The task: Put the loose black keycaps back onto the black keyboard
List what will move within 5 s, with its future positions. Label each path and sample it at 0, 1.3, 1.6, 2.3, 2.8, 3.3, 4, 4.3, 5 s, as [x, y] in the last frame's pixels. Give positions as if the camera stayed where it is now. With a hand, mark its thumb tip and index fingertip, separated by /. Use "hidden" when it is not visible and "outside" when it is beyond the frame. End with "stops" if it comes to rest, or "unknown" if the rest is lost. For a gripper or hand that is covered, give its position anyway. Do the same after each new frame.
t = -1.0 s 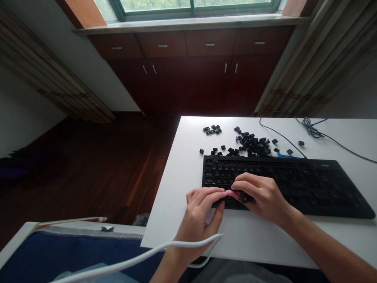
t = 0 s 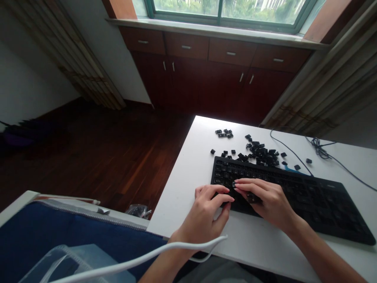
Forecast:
black-handled screwdriver: [252, 198] [289, 172] [281, 176] [278, 166] [282, 143] [302, 137] [280, 141] [269, 140] [273, 139]
black keycap: [213, 152] [213, 152] [213, 152] [213, 152] [213, 152] [215, 147] [250, 141] [259, 140] [261, 139]
left hand: [226, 205]/[235, 202] [219, 199]/[224, 190] [216, 197]/[221, 189] [217, 196]/[221, 189] [212, 166]/[215, 156] [220, 154]/[217, 153] [254, 143]/[248, 142] [263, 137]/[256, 141] [265, 141]/[257, 139]
right hand: [247, 194]/[237, 189] [261, 161]/[270, 185] [248, 161]/[258, 187] [250, 156]/[261, 182] [266, 139]/[275, 151] [291, 139]/[292, 144] [274, 145]/[271, 144] [263, 144]/[260, 141] [263, 142]/[260, 140]

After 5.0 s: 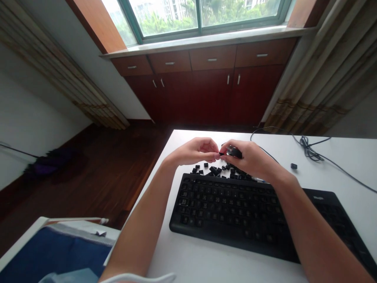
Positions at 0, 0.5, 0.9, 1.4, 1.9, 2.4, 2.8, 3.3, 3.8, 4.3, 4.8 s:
black-handled screwdriver: [234, 152] [235, 153] [234, 152] [235, 153] [242, 149] [246, 152] [263, 233] [252, 256] stops
black keycap: [221, 153] [221, 156] [222, 155] [224, 155] [230, 150] [233, 153] hidden hidden hidden hidden hidden
left hand: [221, 157]/[219, 154] [221, 157]/[220, 151] [221, 157]/[221, 152] [222, 156]/[224, 152] [207, 173]/[209, 168] [204, 236]/[211, 212] [207, 239]/[212, 217] [211, 242]/[215, 220] [207, 240]/[209, 216] [218, 244]/[221, 220] [200, 238]/[204, 217]
right hand: [224, 157]/[222, 154] [224, 160]/[222, 155] [223, 160]/[224, 154] [225, 160]/[228, 156] [231, 155]/[227, 150] [234, 157]/[231, 151] [249, 225]/[237, 214] [245, 244]/[239, 233] [245, 243]/[238, 237] [245, 243]/[235, 234] [246, 243]/[236, 233]

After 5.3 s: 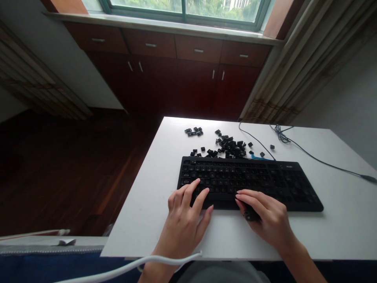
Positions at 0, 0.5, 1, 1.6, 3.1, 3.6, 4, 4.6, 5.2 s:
black-handled screwdriver: [251, 213] [251, 213] [250, 213] [250, 213] [239, 204] [240, 205] [272, 186] [254, 184] [267, 129]
left hand: [207, 206]/[209, 190] [207, 206]/[209, 189] [212, 207]/[216, 189] [214, 209]/[218, 190] [188, 204]/[187, 186] [189, 204]/[187, 187] [188, 205]/[187, 188] [188, 204]/[187, 188] [194, 179]/[193, 161]
right hand: [243, 205]/[238, 198] [244, 204]/[236, 195] [243, 205]/[236, 196] [245, 205]/[236, 197] [246, 201]/[225, 193] [244, 199]/[225, 194] [252, 173]/[265, 200] [226, 172]/[240, 198] [247, 131]/[253, 137]

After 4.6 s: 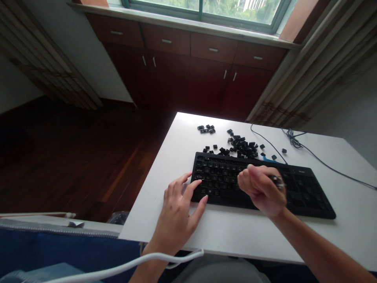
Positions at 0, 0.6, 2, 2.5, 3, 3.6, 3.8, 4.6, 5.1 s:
black-handled screwdriver: [277, 182] [288, 131] [252, 144] [248, 146] [248, 147] [249, 148] [249, 148] [267, 126] [270, 126]
black keycap: hidden hidden hidden hidden hidden hidden [240, 126] [250, 125] [254, 123]
black keycap: hidden hidden hidden hidden hidden hidden hidden [243, 131] [233, 123]
left hand: [202, 198]/[201, 182] [211, 173]/[210, 157] [242, 149]/[244, 149] [240, 148]/[243, 149] [241, 148]/[243, 149] [245, 131]/[243, 130] [242, 121]/[244, 121] [246, 127]/[247, 126] [233, 123]/[235, 118]
right hand: [248, 169]/[260, 195] [268, 131]/[272, 138] [249, 149]/[250, 150] [246, 152]/[246, 150] [248, 155]/[248, 152] [248, 155]/[248, 153] [247, 154]/[250, 152] [255, 128]/[252, 124] [258, 127]/[255, 124]

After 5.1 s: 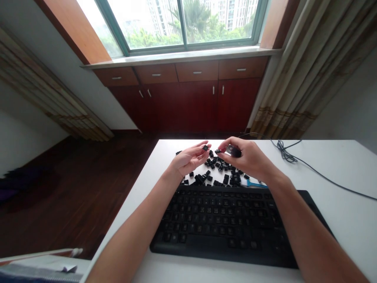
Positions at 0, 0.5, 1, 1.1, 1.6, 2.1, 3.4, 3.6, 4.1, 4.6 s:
black-handled screwdriver: [234, 152] [235, 152] [234, 151] [234, 152] [351, 177] [354, 271] [357, 269] [353, 267] outside outside
black keycap: [217, 151] [219, 152] [218, 152] [221, 149] [300, 162] hidden hidden hidden hidden hidden
black keycap: [205, 148] [205, 161] [204, 160] [204, 162] hidden hidden hidden hidden hidden [245, 219]
left hand: [204, 149]/[207, 142] [215, 150]/[220, 150] [217, 149]/[222, 152] [217, 149]/[223, 153] [228, 167]/[229, 167] [277, 262]/[280, 262] outside outside outside [253, 228]/[258, 204]
right hand: [221, 155]/[220, 151] [222, 157]/[215, 151] [220, 156]/[217, 149] [220, 155]/[217, 146] [306, 176]/[300, 161] [337, 257]/[314, 240] [343, 255]/[315, 238] [351, 258]/[315, 241] [362, 251]/outside [341, 218]/[371, 264]

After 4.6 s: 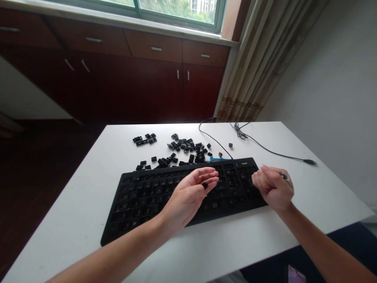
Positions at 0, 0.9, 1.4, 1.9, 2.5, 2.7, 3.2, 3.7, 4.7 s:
black-handled screwdriver: [286, 179] [230, 191] [230, 213] [205, 218] [202, 220] [225, 199] [206, 194] [220, 187] [218, 180]
black keycap: [205, 186] [213, 182] [207, 199] [186, 203] [184, 209] hidden hidden hidden hidden
left hand: [211, 191]/[215, 171] [202, 173]/[219, 170] [186, 147]/[196, 149] [175, 141]/[183, 147] [175, 142]/[183, 147] [171, 139]/[179, 142] [155, 128]/[161, 132] [163, 133]/[168, 139] [127, 151]/[130, 155]
right hand: [267, 167]/[280, 190] [220, 190]/[214, 179] [218, 204]/[208, 201] [198, 210]/[186, 210] [192, 214]/[186, 214] [201, 191]/[210, 207] [185, 194]/[188, 196] [206, 186]/[200, 181] [207, 182]/[203, 175]

